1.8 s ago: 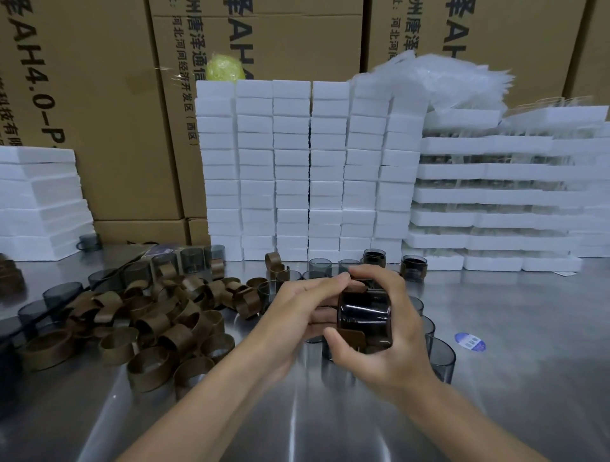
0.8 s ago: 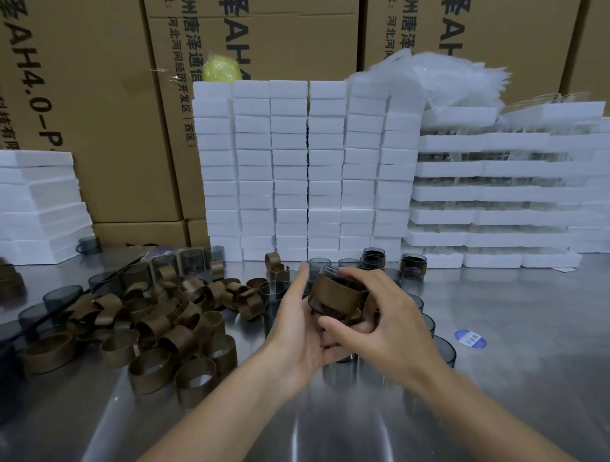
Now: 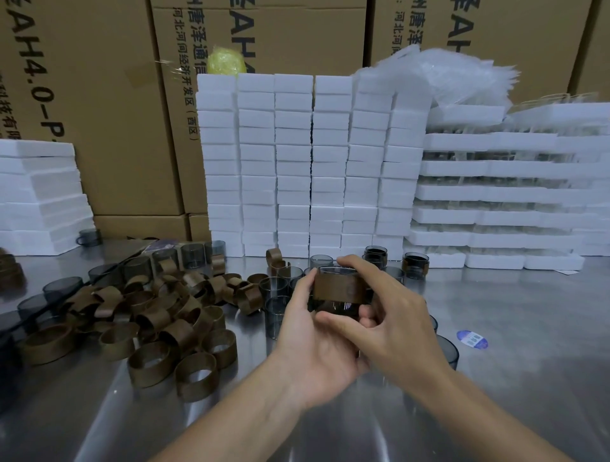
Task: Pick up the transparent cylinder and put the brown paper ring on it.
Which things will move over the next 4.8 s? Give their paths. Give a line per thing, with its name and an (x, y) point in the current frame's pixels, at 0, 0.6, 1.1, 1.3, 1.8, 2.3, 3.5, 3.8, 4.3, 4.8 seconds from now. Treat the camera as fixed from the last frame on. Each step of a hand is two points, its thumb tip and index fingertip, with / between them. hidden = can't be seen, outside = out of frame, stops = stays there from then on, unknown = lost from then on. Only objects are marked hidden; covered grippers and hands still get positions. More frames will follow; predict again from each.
smoky transparent cylinder: (338, 291) (334, 295) (337, 291) (335, 293) (335, 291) (362, 277) (419, 270) stops
brown paper ring: (338, 288) (334, 292) (336, 289) (334, 291) (335, 289) (362, 282) (421, 275) stops
smoky transparent cylinder: (415, 306) (415, 306) (415, 306) (415, 306) (415, 306) (415, 306) (415, 306) (415, 306) (415, 306) (393, 244)
left hand: (328, 265)/(375, 298) (314, 266)/(365, 295) (321, 265)/(374, 288) (319, 269)/(370, 291) (319, 268)/(373, 292) (332, 266)/(379, 286) (353, 286)/(382, 312) (353, 288)/(381, 315) (356, 290)/(381, 316) (353, 293)/(375, 311)
right hand: (320, 323)/(335, 261) (319, 323)/(334, 267) (314, 323)/(346, 263) (315, 323)/(346, 276) (315, 317)/(350, 286) (356, 281)/(366, 253) (439, 309)/(441, 283) (424, 298)/(416, 296) (430, 320)/(418, 313) (401, 266)/(396, 259)

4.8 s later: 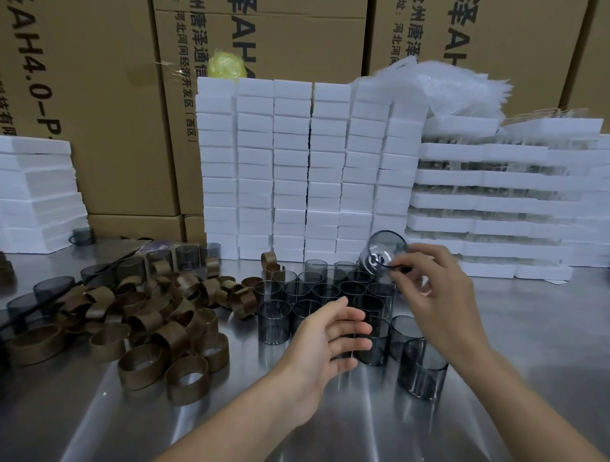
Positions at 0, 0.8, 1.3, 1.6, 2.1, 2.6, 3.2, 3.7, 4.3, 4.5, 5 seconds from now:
smoky transparent cylinder: (383, 253) (328, 275) (331, 274) (335, 271) (344, 272) (354, 281) (340, 298) (343, 270) (339, 270) (345, 283) (351, 294)
left hand: (346, 298)/(368, 317) (312, 263)/(354, 292) (315, 265)/(353, 294) (320, 268)/(361, 294) (321, 262)/(365, 291) (370, 308)/(333, 262) (328, 268)/(347, 274) (365, 291)/(339, 263) (308, 263)/(343, 269) (318, 279)/(324, 308) (246, 300)/(247, 289)
right hand: (393, 273)/(389, 266) (346, 296)/(344, 277) (348, 301)/(355, 257) (348, 301)/(354, 254) (347, 303)/(358, 253) (340, 311)/(358, 258) (323, 324)/(334, 262) (367, 265)/(346, 267) (350, 274)/(343, 261) (339, 285)/(334, 271) (337, 295)/(357, 280)

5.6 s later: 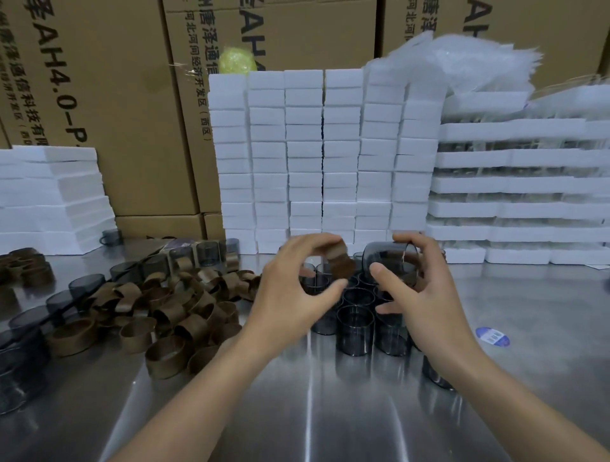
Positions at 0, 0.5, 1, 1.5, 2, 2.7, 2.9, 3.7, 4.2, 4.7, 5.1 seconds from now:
smoky transparent cylinder: (390, 266) (404, 271) (399, 279) (391, 292) (396, 295) (392, 299) (386, 301) (370, 275) (361, 279) (369, 282) (472, 264)
brown paper ring: (337, 259) (368, 271) (364, 279) (359, 286) (385, 298) (392, 306) (390, 308) (368, 275) (359, 281) (366, 280) (472, 272)
left hand: (343, 280)/(339, 238) (356, 292)/(362, 251) (346, 255)/(360, 255) (348, 246)/(358, 285) (359, 251)/(387, 261) (374, 297)/(385, 264) (376, 298)/(386, 265) (340, 253)/(383, 279) (323, 259)/(372, 273) (329, 264)/(377, 280) (327, 255)/(347, 257)
right hand: (375, 265)/(393, 232) (360, 287)/(399, 243) (350, 289)/(393, 247) (344, 295)/(385, 255) (376, 284)/(395, 248) (363, 302)/(383, 237) (358, 307)/(381, 240) (356, 295)/(366, 247) (350, 296)/(360, 250) (352, 292)/(370, 285) (446, 273)/(479, 267)

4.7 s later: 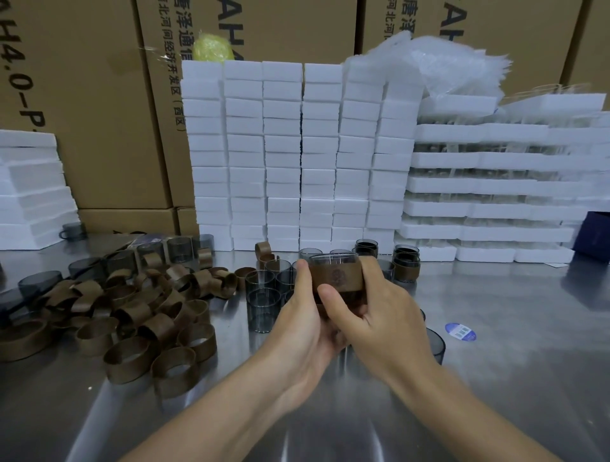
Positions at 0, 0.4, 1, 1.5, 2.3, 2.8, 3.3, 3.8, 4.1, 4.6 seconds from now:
smoky transparent cylinder: (337, 279) (441, 261) (420, 278) stops
brown paper ring: (337, 277) (442, 269) (419, 285) stops
smoky transparent cylinder: hidden (403, 323) (403, 323) (402, 322) (354, 255) (339, 234) (352, 233) (304, 256) (322, 265) (339, 273)
left hand: (303, 261)/(351, 278) (301, 252)/(321, 254) (295, 256)/(318, 264) (304, 261)/(327, 270) (342, 304)/(332, 233) (333, 306)/(352, 226) (343, 312)/(372, 260) (332, 253)/(314, 219) (291, 238)/(334, 243) (328, 264)/(351, 282)
right hand: (324, 289)/(344, 282) (418, 271)/(449, 264) (421, 298)/(449, 273) (395, 301)/(401, 314) (370, 251)/(371, 244) (336, 268)/(359, 223) (357, 265)/(364, 217) (337, 272)/(349, 216) (342, 263)/(337, 229) (363, 240)/(309, 258)

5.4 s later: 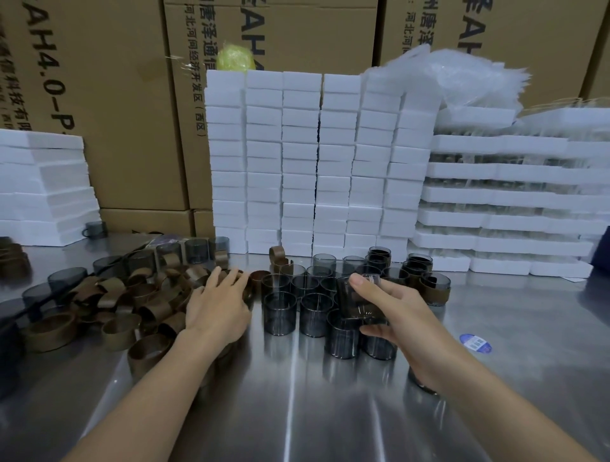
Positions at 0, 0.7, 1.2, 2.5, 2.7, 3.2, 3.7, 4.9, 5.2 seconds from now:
smoky transparent cylinder: (361, 298) (366, 293) (359, 280) (384, 287) (383, 289) (369, 308) (358, 324) (346, 280) (348, 284)
brown paper ring: hidden (265, 266) (318, 267) (355, 289) (355, 292) (351, 316) (355, 336) (346, 278) (348, 283)
left hand: (244, 295)/(248, 266) (259, 254)/(260, 255) (306, 261)/(316, 256) (342, 258)/(346, 294) (342, 256)/(349, 300) (344, 265)/(363, 281) (359, 274)/(376, 291) (326, 256)/(376, 280) (327, 258)/(382, 279)
right hand: (360, 268)/(344, 270) (361, 269)/(356, 268) (358, 275)/(361, 252) (332, 310)/(375, 259) (333, 309)/(375, 259) (334, 327)/(363, 261) (336, 337)/(354, 261) (343, 303)/(358, 250) (350, 302)/(365, 255)

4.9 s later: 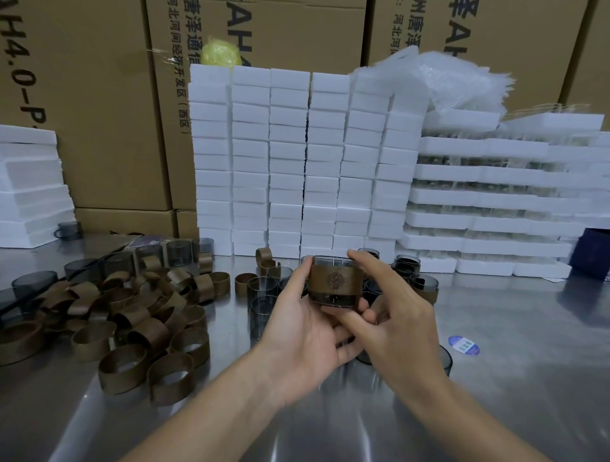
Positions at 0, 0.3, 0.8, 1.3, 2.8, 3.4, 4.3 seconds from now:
smoky transparent cylinder: (335, 283) (338, 287) (336, 291) (347, 295) (412, 291) stops
brown paper ring: (335, 281) (338, 286) (336, 291) (347, 292) (412, 296) stops
smoky transparent cylinder: (443, 360) (443, 360) (443, 360) (443, 360) (443, 360) (426, 385) (318, 276)
left hand: (315, 258)/(367, 284) (317, 261)/(373, 282) (313, 268)/(368, 287) (312, 277)/(374, 304) (372, 327)/(383, 310) (434, 400)/(421, 374) (322, 299)/(312, 251)
right hand: (332, 308)/(349, 253) (340, 307)/(355, 258) (340, 313)/(350, 264) (339, 312)/(346, 266) (421, 316)/(426, 295) (416, 314)/(421, 299) (332, 299)/(336, 260)

